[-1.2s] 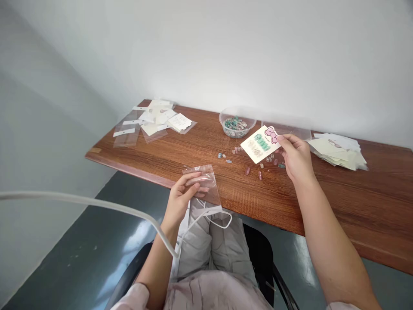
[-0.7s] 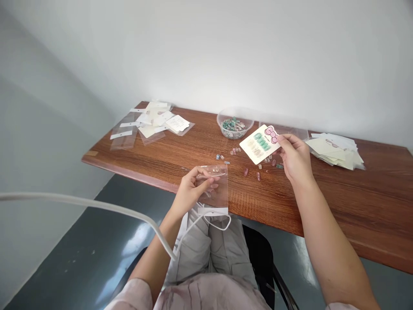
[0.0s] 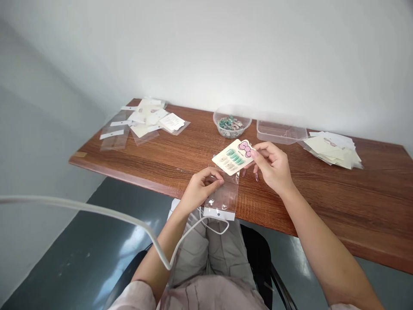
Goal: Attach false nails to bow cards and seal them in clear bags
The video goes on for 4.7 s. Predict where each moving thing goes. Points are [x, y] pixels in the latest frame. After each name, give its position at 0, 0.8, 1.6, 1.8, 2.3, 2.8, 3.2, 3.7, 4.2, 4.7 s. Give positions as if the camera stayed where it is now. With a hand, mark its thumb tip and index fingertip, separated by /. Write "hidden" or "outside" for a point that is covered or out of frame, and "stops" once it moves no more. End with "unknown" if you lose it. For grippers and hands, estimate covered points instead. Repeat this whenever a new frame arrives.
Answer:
bow card with green and beige nails: [234, 157] [231, 166] [231, 169] [232, 170] [229, 180] [223, 196] [220, 193] [218, 195] [213, 185] [219, 184]
clear bag with white header: [222, 195] [221, 196] [221, 196] [222, 196] [223, 195] [221, 199] [218, 196] [217, 197] [214, 188] [219, 187]
left hand: [225, 181]/[220, 182] [224, 183]/[221, 186] [224, 186]/[221, 187] [225, 188]/[223, 189] [225, 189]/[222, 192] [225, 190]/[224, 192] [222, 184]/[220, 185] [222, 182]/[220, 184] [213, 172]/[207, 167] [212, 171]/[212, 162]
right hand: [250, 152]/[252, 154] [244, 161]/[244, 163] [244, 161]/[242, 163] [244, 160]/[242, 162] [237, 169]/[239, 174] [230, 182]/[232, 191] [228, 181]/[221, 179] [228, 182]/[223, 183] [222, 177]/[223, 173] [225, 172]/[226, 173]

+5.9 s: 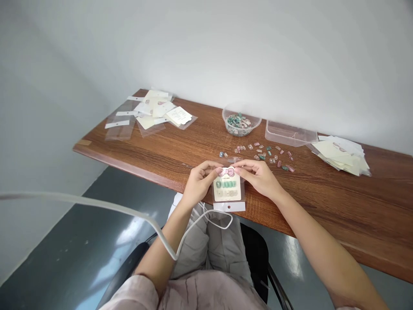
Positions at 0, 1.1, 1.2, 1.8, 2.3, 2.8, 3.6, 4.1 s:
bow card with green and beige nails: [227, 185] [232, 196] [232, 196] [229, 191] [229, 188] [230, 186] [229, 187] [228, 179]
clear bag with white header: [228, 189] [234, 198] [234, 198] [231, 195] [230, 192] [231, 191] [230, 191] [230, 184]
left hand: [222, 169]/[222, 170] [219, 179]/[225, 181] [216, 180]/[224, 182] [226, 176]/[220, 183] [227, 176]/[222, 177] [220, 174]/[222, 175] [222, 174]/[220, 175] [218, 169]/[215, 166]
right hand: [233, 171]/[229, 169] [242, 175]/[236, 180] [243, 175]/[236, 180] [233, 174]/[251, 174] [232, 174]/[248, 174] [240, 178]/[249, 174] [238, 173]/[251, 174] [235, 180]/[252, 173]

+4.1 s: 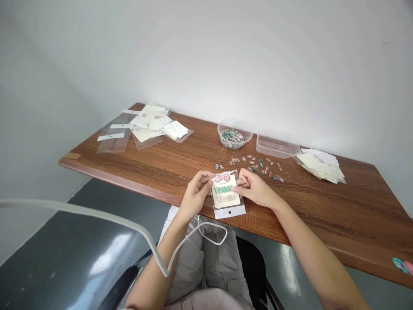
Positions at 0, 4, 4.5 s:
bow card with green and beige nails: [225, 190] hidden [354, 183]
clear bag with white header: [227, 195] hidden [355, 187]
left hand: [216, 180]/[212, 177] [214, 159]/[214, 170] [266, 177]/[246, 179]

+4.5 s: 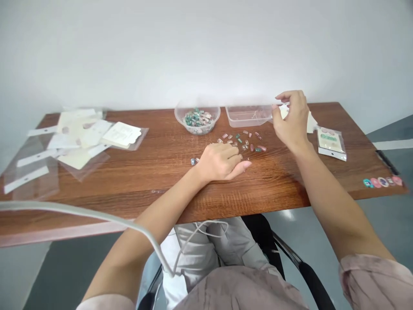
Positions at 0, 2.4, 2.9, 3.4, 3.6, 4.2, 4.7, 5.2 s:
blank bow card with printed back: hidden [315, 95] [314, 94] [313, 92] [270, 114] [239, 123] [239, 120] [236, 123]
clear bag with white header: hidden [326, 92] [320, 92] [313, 92] [270, 114] [239, 121] stops
clear bag containing a blank bow card: hidden [296, 121] [293, 128] [289, 135] [270, 153] [248, 163] [252, 146] [306, 105]
left hand: [248, 159]/[228, 169] [235, 153]/[226, 168] [236, 152]/[228, 168] [237, 142]/[232, 154] [240, 143]/[232, 133] [233, 132]/[230, 135] [228, 128]/[227, 131] [227, 130]/[225, 131]
right hand: [274, 108]/[275, 102] [346, 100]/[344, 101] unknown

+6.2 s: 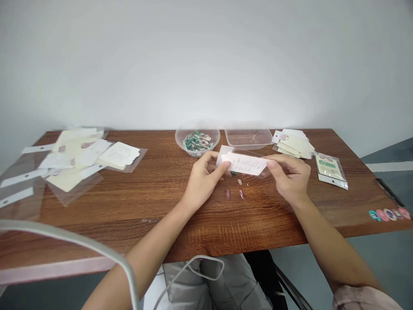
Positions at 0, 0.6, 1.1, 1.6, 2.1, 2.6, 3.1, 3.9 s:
blank bow card with printed back: [245, 164] [233, 162] [232, 165] [228, 161] [227, 167] [233, 169] [239, 175] [238, 177]
clear bag with white header: [244, 163] [231, 160] [232, 163] [229, 161] [233, 167] [236, 168] [244, 171] [247, 180]
left hand: [231, 162]/[224, 161] [240, 170]/[234, 162] [239, 172]/[227, 155] [241, 177]/[221, 150] [244, 184]/[223, 147] [252, 189]/[232, 153] [252, 192]/[233, 159] [252, 187]/[243, 168]
right hand: [266, 164]/[260, 162] [251, 182]/[245, 176] [245, 183]/[238, 178] [242, 181]/[238, 177] [241, 182]/[237, 182] [249, 184]/[247, 188] [247, 188]/[247, 195] [242, 191]/[251, 202]

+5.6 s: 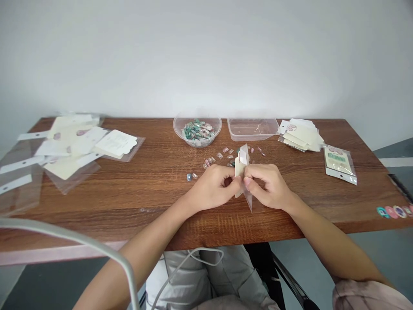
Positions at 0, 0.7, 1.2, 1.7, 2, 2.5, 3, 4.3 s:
blank bow card with printed back: [240, 171] [273, 152] [248, 170] [243, 172] [239, 174] [240, 167] [242, 167] [209, 144]
clear bag with white header: [247, 177] [273, 156] [255, 169] [252, 176] [252, 179] [264, 174] [268, 174] [332, 121]
left hand: [242, 180]/[231, 194] [225, 159]/[217, 178] [252, 183]/[241, 183] [247, 181]/[240, 186] [239, 177]/[232, 188] [234, 168]/[224, 179] [237, 167]/[227, 181] [195, 146]/[195, 155]
right hand: [243, 179]/[256, 191] [282, 148]/[287, 167] [255, 177]/[266, 190] [246, 179]/[257, 193] [246, 177]/[255, 192] [264, 166]/[270, 185] [269, 163]/[275, 181] [327, 131]/[323, 138]

